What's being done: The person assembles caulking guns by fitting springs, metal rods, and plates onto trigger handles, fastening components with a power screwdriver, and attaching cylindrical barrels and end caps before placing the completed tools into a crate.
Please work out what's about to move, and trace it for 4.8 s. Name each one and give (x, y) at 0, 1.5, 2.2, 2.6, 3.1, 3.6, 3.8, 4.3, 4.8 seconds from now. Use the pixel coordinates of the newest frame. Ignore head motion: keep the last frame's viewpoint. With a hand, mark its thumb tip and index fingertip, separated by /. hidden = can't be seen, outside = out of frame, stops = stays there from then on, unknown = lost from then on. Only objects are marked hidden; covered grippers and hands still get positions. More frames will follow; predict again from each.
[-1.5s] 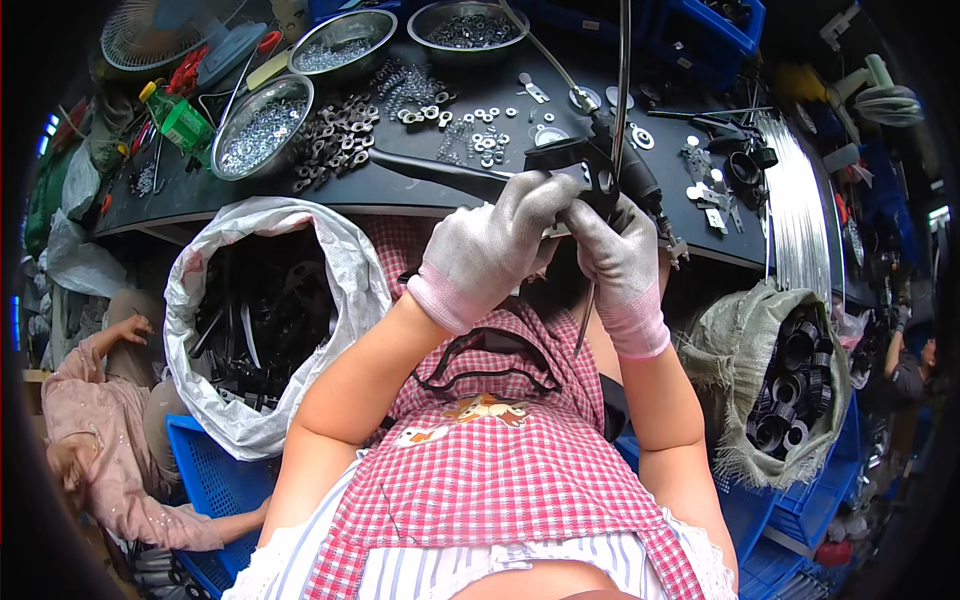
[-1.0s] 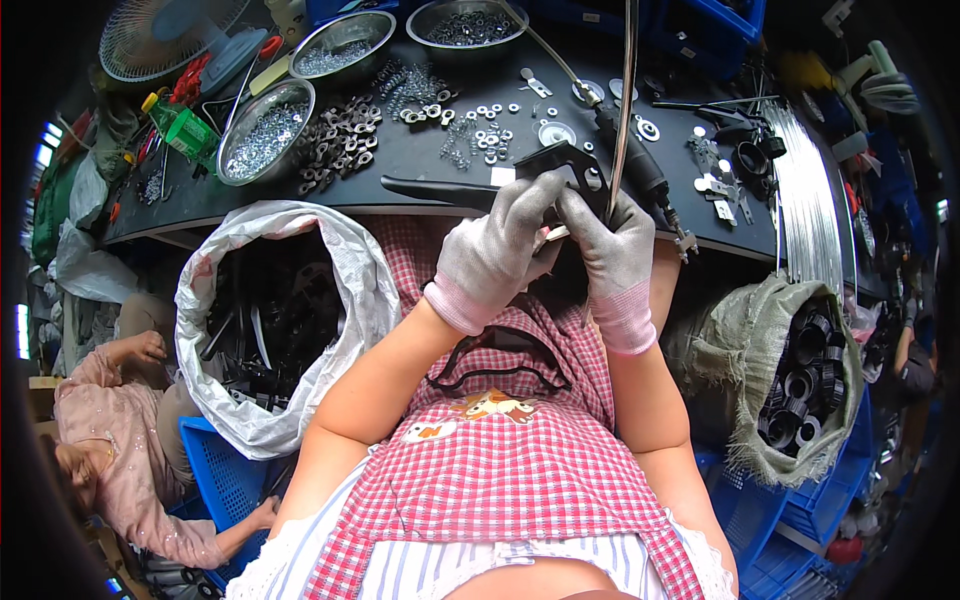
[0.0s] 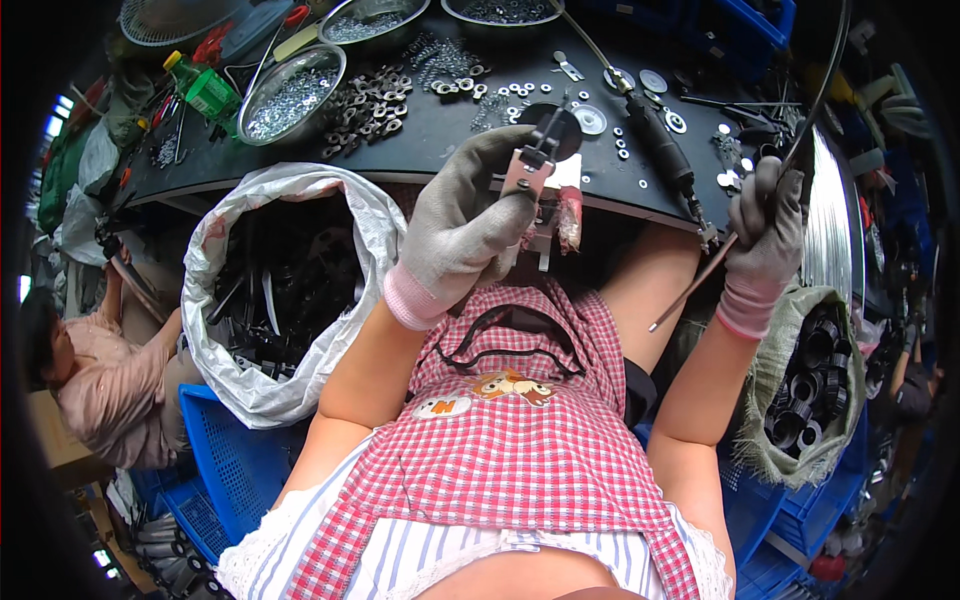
black caulking gun trigger handle: (537, 153) (562, 195) (556, 182) (551, 185) (519, 171) (422, 203) (399, 224) (396, 270) (400, 260)
long steel rod: (790, 157) (599, 138) (630, 134) (592, 144) (649, 146) (644, 239) (613, 280) (610, 276) (623, 264)
left hand: (525, 204)/(526, 142) (534, 179)/(580, 199) (536, 168)/(558, 169) (533, 175)/(564, 170) (463, 154)/(527, 150) (320, 234)/(397, 166) (320, 228)/(382, 179) (318, 237)/(386, 210) (314, 235)/(412, 223)
right hand: (793, 181)/(778, 151) (605, 231)/(621, 147) (586, 171)/(582, 179) (583, 177)/(589, 183) (661, 190)/(643, 170) (690, 299)/(688, 280) (666, 315)/(664, 294) (663, 294)/(661, 261) (676, 272)/(673, 241)

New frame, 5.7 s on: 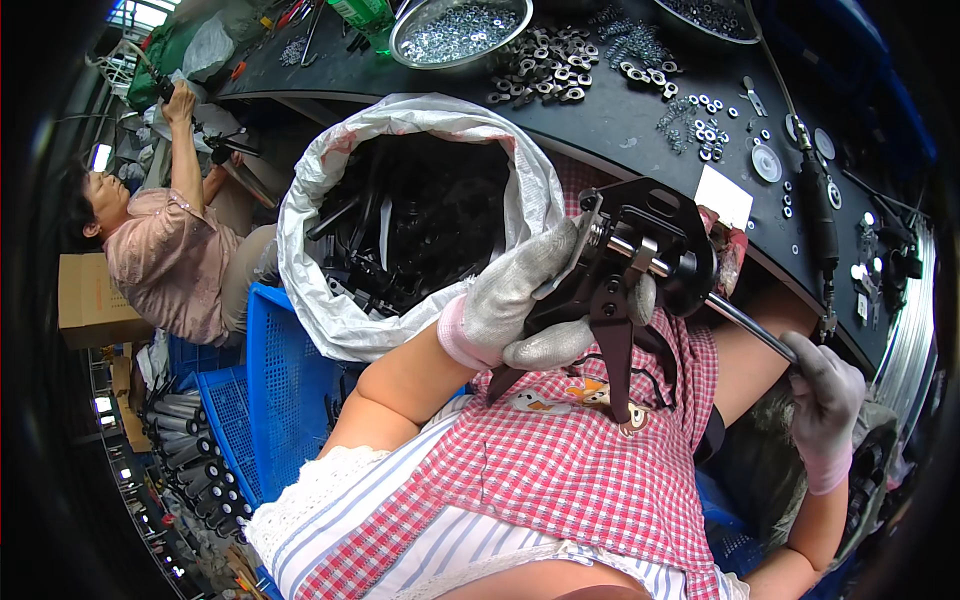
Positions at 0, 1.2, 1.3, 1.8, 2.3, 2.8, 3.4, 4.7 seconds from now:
black caulking gun trigger handle: (618, 270) (617, 264) (649, 268) (831, 401) (806, 547) (672, 370) (685, 282) (700, 279)
long steel rod: (750, 327) (683, 270) (700, 252) (786, 282) (811, 451) (689, 313) (704, 251) (721, 253)
left hand: (552, 218)/(649, 237) (517, 211)/(616, 198) (503, 198)/(622, 210) (836, 353)/(833, 408) (817, 480)/(803, 549) (694, 305)/(691, 347) (671, 273)/(687, 290) (614, 46)/(616, 30)
right hand: (790, 367)/(795, 341) (807, 339)/(802, 334) (852, 325)/(846, 324) (866, 464)/(869, 408) unknown

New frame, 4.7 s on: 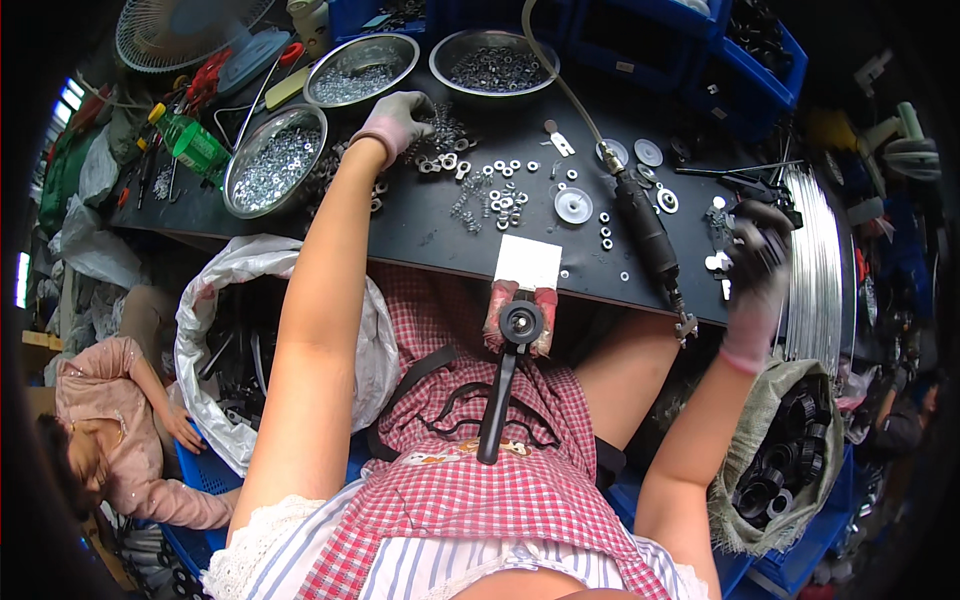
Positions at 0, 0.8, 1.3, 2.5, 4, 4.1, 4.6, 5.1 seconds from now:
black caulking gun trigger handle: (513, 345) (513, 345) (513, 345) (513, 345) (515, 348) (512, 352) (510, 371) (506, 377)
large black ribbed barrel cap: (762, 228) (675, 173) (611, 142) (645, 259) (582, 308) (576, 302) (544, 301) (529, 318)
black round retainer with holes: hidden (619, 90) (558, 118) (608, 207) hidden hidden hidden hidden
small coil spring: hidden hidden (424, 84) (484, 108) hidden hidden hidden hidden
left hand: (425, 132)/(426, 114) (425, 119)/(425, 107) (424, 86)/(428, 76) (464, 129)/(468, 115) (532, 342)/(530, 285) (530, 339)/(525, 283) (534, 345)/(518, 269) (547, 350)/(532, 284)
right hand: (745, 227)/(752, 211) (610, 94)/(612, 87) (553, 137)/(550, 122) (594, 250)/(597, 219) (583, 294)/(580, 265) (584, 280)/(570, 257) (549, 279)/(542, 263) (573, 271)/(573, 272)

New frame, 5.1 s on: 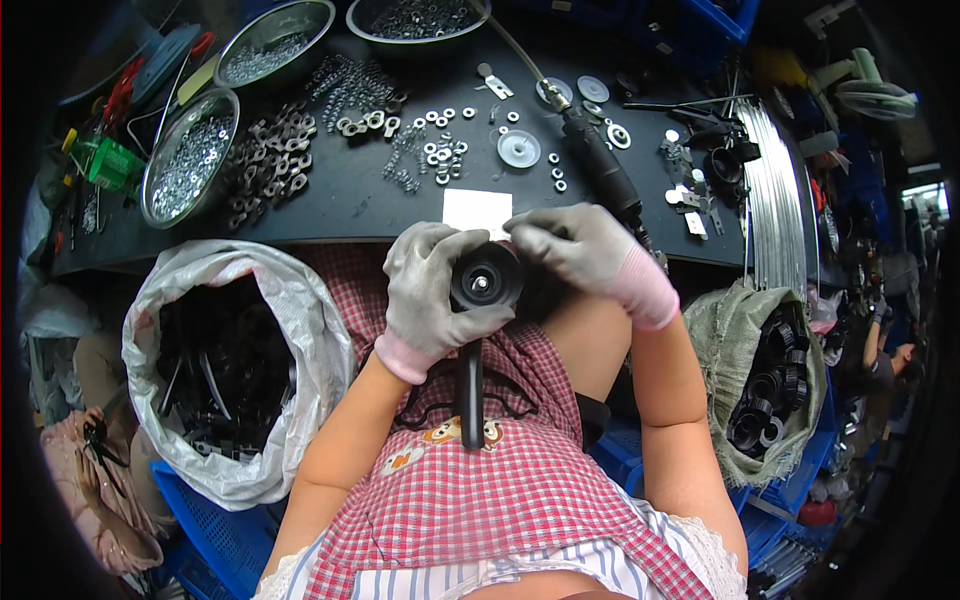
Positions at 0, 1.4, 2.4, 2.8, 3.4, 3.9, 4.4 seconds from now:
black caulking gun trigger handle: (471, 348) (488, 362) stops
large black ribbed barrel cap: (485, 279) (507, 274) (506, 276) (510, 271) (507, 274) (509, 269) (512, 264)
black power screwdriver: (600, 162) (600, 162) (602, 146) (699, 156) (672, 250) (603, 261) (581, 221)
left hand: (510, 310)/(482, 240) (535, 303)/(483, 235) (526, 319)/(479, 240) (522, 303)/(482, 236) (527, 312)/(484, 236) (529, 304)/(483, 236) (527, 299)/(484, 236)
right hand: (526, 220)/(525, 220) (538, 303)/(507, 282) (604, 165)/(627, 136) (735, 136)/(669, 100) (758, 242)/(718, 168) (629, 255)/(613, 131) (554, 204)/(531, 123)

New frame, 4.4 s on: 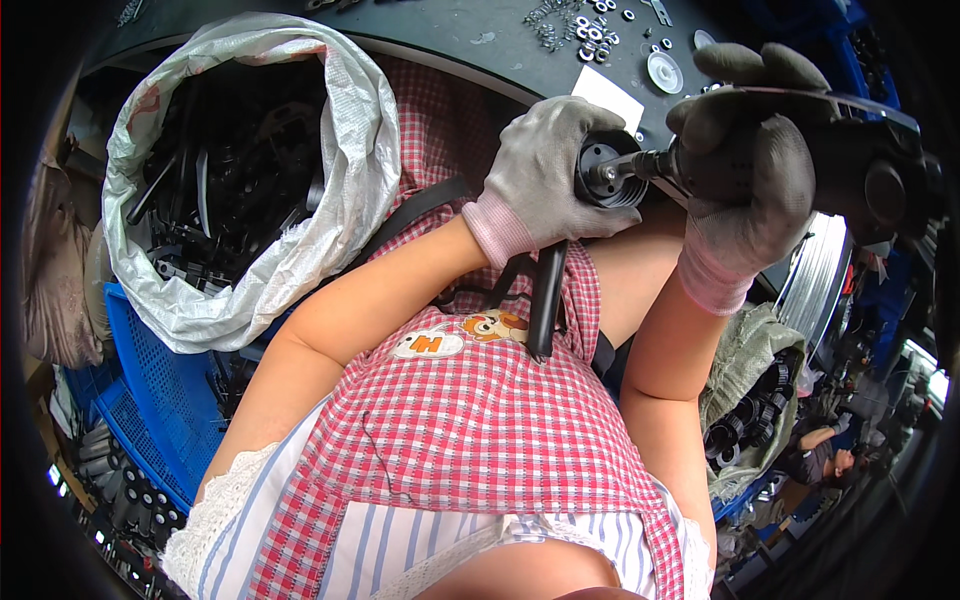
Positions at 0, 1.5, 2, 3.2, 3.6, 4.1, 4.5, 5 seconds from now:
black caulking gun trigger handle: (550, 262) (567, 243) (567, 243) (565, 265) (568, 271) (570, 266) stops
large black ribbed barrel cap: (610, 169) (596, 167) (596, 167) (599, 170) (596, 180) (604, 176) (600, 176) (592, 181)
small steel nut: hidden hidden hidden (656, 152) (645, 156) (631, 163) stops
left hand: (617, 210)/(612, 126) (492, 153)/(496, 139) (520, 191)/(512, 181) (613, 188)/(627, 146) (614, 200)/(625, 134) (618, 208)/(623, 124) (615, 211)/(617, 127) (606, 220)/(613, 130)
right hand: (776, 136)/(771, 61) (579, 240)/(573, 202) (529, 222)/(528, 220) (660, 128)/(663, 105) (634, 192)/(644, 159) (694, 208)/(648, 148) (707, 218)/(634, 167) (723, 214)/(661, 185)

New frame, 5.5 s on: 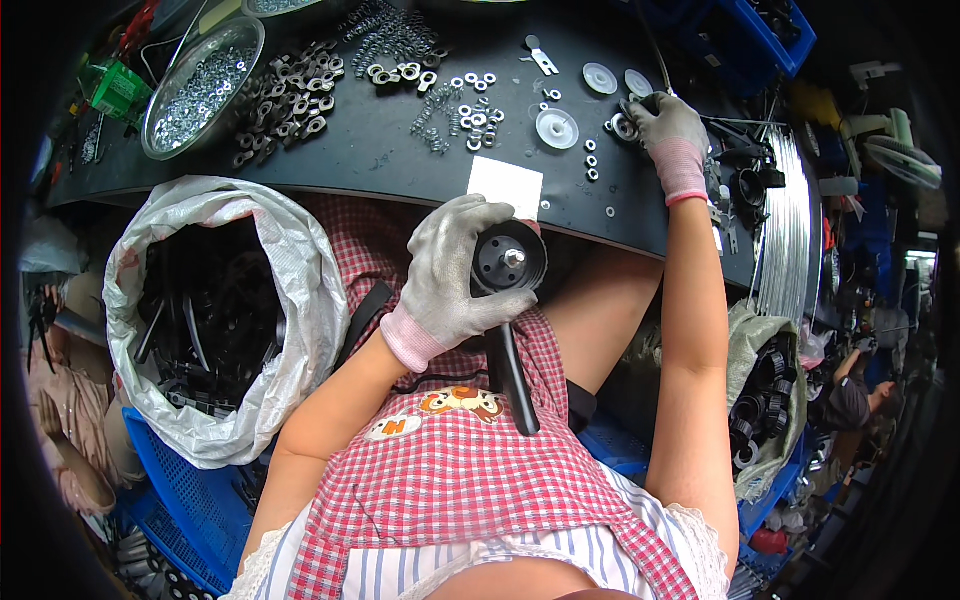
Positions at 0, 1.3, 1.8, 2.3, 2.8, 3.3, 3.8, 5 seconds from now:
black caulking gun trigger handle: (502, 345) (509, 347) (510, 348) (516, 344) (516, 344) (523, 349) stops
large black ribbed barrel cap: (509, 258) (497, 259) (510, 263) (512, 264) (516, 259) (530, 263) stops
white plastic plunger disc: (557, 129) (524, 247) (535, 254) (536, 254) (535, 247) (549, 254) (541, 249) (549, 248)
small steel nut: hidden hidden hidden hidden hidden (576, 209) (551, 246) (552, 247)
left hand: (518, 296)/(501, 214) (539, 330)/(482, 179) (556, 322)/(538, 198) (549, 293)/(532, 221) (548, 288)/(530, 212) (557, 295)/(531, 216) (554, 294)/(529, 211) (535, 290)/(517, 204)
right hand: (633, 110)/(646, 109) (553, 260)/(555, 244) (570, 299)/(558, 263) (495, 137)/(523, 134) (515, 136)/(532, 121) (542, 206)/(540, 178) (544, 263)/(541, 233) (563, 274)/(585, 201)

